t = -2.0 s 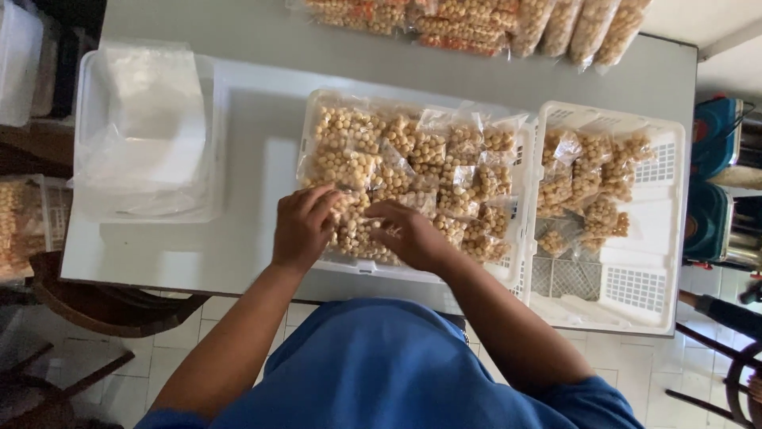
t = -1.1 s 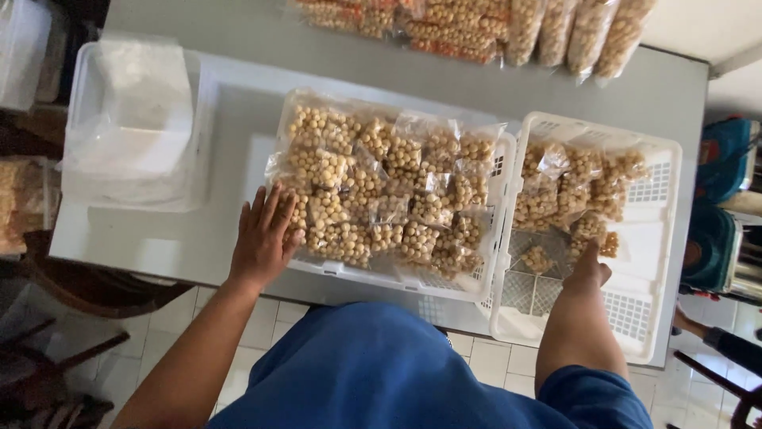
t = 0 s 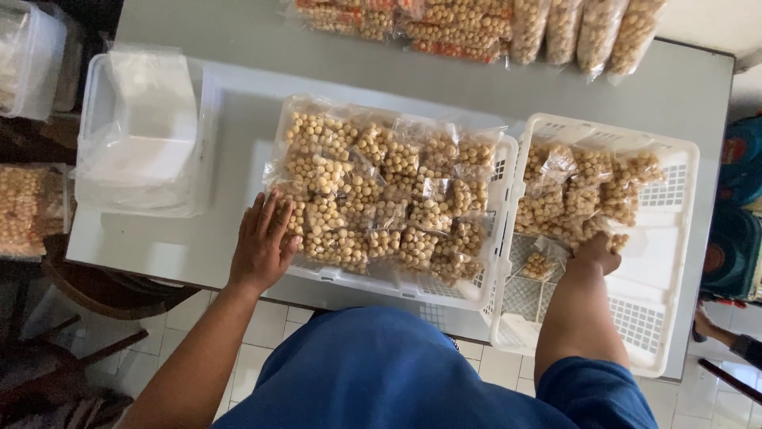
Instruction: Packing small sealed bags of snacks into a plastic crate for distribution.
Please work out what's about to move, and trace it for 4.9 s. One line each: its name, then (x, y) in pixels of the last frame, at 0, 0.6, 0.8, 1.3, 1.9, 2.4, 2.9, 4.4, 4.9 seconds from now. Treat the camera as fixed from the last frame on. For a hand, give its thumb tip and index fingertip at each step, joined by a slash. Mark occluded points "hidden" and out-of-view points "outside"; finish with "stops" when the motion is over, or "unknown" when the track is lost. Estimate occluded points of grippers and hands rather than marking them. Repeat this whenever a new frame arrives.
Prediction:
small clear bag of round snacks: (580, 232) (572, 242) (474, 229) (350, 216) (339, 223) (325, 211) (359, 169) (366, 171) (366, 171)
small clear bag of round snacks: hidden hidden hidden (344, 240) (277, 205) (307, 236) (297, 222) (324, 220) (339, 214)
left hand: (297, 237)/(292, 201) (337, 241)/(332, 201) (380, 253)/(377, 203) (353, 236)/(348, 215) (288, 203)/(287, 195) (328, 232)/(328, 224) (302, 220)/(310, 208) (321, 222)/(317, 203) (346, 246)/(355, 217)
right hand: (606, 229)/(614, 248) (602, 224)/(600, 227) (502, 211)/(505, 215) (370, 223)/(373, 213) (363, 227)/(370, 205) (348, 227)/(360, 209) (372, 194)/(379, 179) (415, 187)/(431, 167) (354, 208)/(355, 206)

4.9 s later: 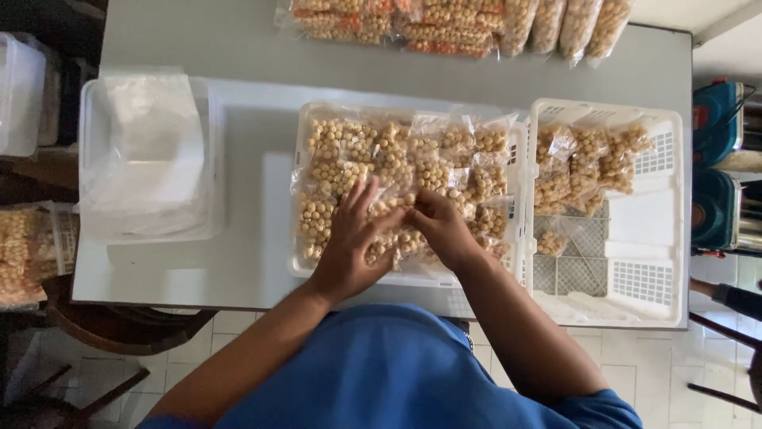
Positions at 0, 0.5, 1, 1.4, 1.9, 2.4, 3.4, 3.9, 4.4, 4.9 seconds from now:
small clear bag of round snacks: (387, 214) (386, 131) stops
small clear bag of round snacks: (551, 242) (551, 242) (537, 248) (527, 256) (509, 239) (423, 216) (416, 223) (422, 226) (421, 224) (421, 211)
small clear bag of round snacks: hidden hidden hidden hidden hidden hidden (575, 165) (576, 159) (579, 167) (559, 216)
left hand: (391, 245)/(400, 215) (379, 149)/(373, 142) (377, 142)/(374, 119) (390, 183)/(394, 167) (476, 224)/(482, 192) (426, 224)/(406, 225) (414, 223)/(405, 207) (415, 228)/(409, 216) (410, 228)/(408, 215) (459, 248)/(446, 221)
right hand: (395, 208)/(393, 205) (509, 191)/(512, 172) (535, 243)/(559, 231) (535, 244)/(536, 243) (526, 224)/(514, 218) (550, 205)/(545, 196) (583, 166)/(578, 184) (582, 162)/(588, 184) (580, 178)/(590, 189) (557, 223)/(561, 223)

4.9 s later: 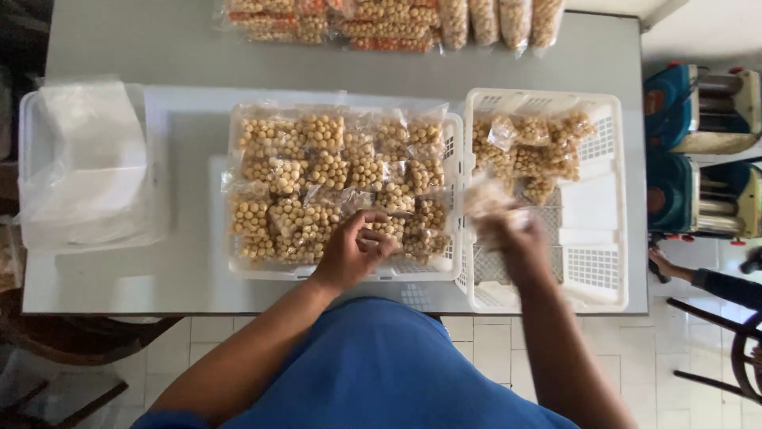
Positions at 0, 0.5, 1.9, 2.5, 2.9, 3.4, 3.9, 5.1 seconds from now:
small clear bag of round snacks: (493, 205) (380, 245) (364, 129) stops
small clear bag of round snacks: (495, 210) (371, 243) (282, 247) (389, 203) (409, 164) (414, 132) (424, 136) (424, 136)
small clear bag of round snacks: (491, 207) (345, 235) (264, 244) (275, 209) (270, 218) (273, 222) (319, 214) (364, 175)
small clear bag of round snacks: hidden (335, 242) (273, 258) (280, 222) (278, 230) (284, 236) (302, 229) (308, 230)
left hand: (393, 242)/(383, 216) (352, 241)/(343, 221) (279, 240)/(276, 234) (288, 206)/(284, 200) (287, 208)/(283, 209) (291, 220)/(288, 216) (320, 229)/(316, 198) (295, 212)/(315, 200)
right hand: (495, 212)/(500, 213) (389, 237)/(391, 231) (370, 157)/(365, 140) (387, 204)/(388, 214) (404, 172)/(418, 167) (401, 141)/(417, 129) (342, 220)/(345, 204) (362, 220)/(366, 193)

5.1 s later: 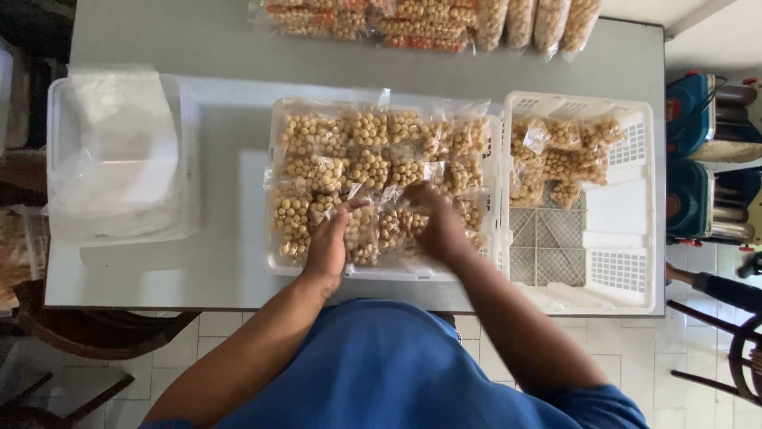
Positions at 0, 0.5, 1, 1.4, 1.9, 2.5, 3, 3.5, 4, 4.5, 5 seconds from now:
small clear bag of round snacks: (360, 226) (396, 215) (448, 179) (442, 174) stops
small clear bag of round snacks: hidden hidden hidden hidden (554, 136) (561, 131) (475, 209) (440, 216) (430, 216) (419, 214) (461, 165)
small clear bag of round snacks: hidden hidden hidden hidden hidden (556, 134) (465, 218) (389, 250) (368, 247) (367, 228) (363, 231)
left hand: (347, 208)/(362, 196) (400, 236)/(385, 207) (389, 236)/(384, 217) (381, 236)/(379, 218) (385, 230)/(382, 218) (402, 220)/(400, 212) (416, 227)/(410, 210) (380, 245)/(379, 227) (362, 243)/(361, 223) (364, 227)/(361, 205) (360, 231)/(352, 213)
right hand: (404, 218)/(409, 191) (402, 230)/(403, 231) (444, 182)/(456, 177) (475, 170)/(478, 163) (568, 141)/(564, 147) (568, 126)/(566, 136) (493, 205)/(490, 196) (435, 226)/(452, 208) (415, 227)/(440, 198) (436, 216)/(437, 213) (458, 187)/(462, 171)

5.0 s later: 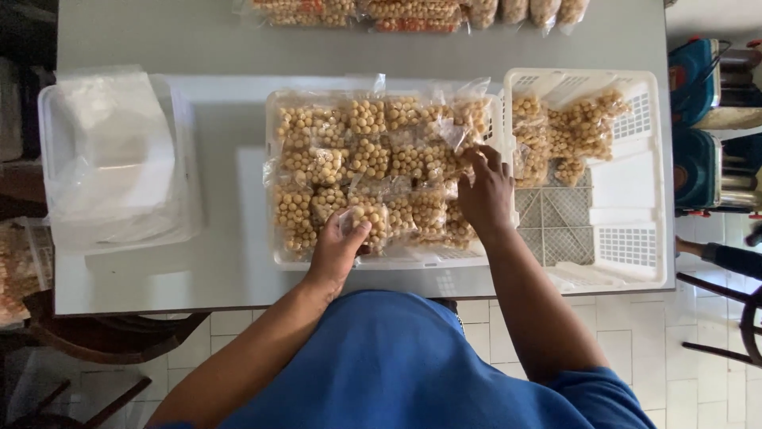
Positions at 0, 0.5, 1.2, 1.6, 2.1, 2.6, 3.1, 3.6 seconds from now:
small clear bag of round snacks: (368, 223) (397, 223) (467, 207) (472, 194) stops
small clear bag of round snacks: hidden (530, 168) (530, 168) (530, 168) (530, 168) (530, 168) (514, 170) (529, 180)
left hand: (365, 223)/(356, 206) (398, 231)/(382, 209) (378, 230)/(372, 210) (398, 228)/(391, 210) (437, 234)/(427, 218) (446, 239)/(434, 224) (446, 239)/(435, 225) (440, 236)/(435, 223)
right hand: (462, 172)/(465, 155) (403, 239)/(408, 225) (464, 216)/(474, 194) (491, 201)/(498, 187) (537, 162)/(542, 168) (512, 156)/(519, 167) (505, 162)/(513, 169) (515, 169)/(518, 176)

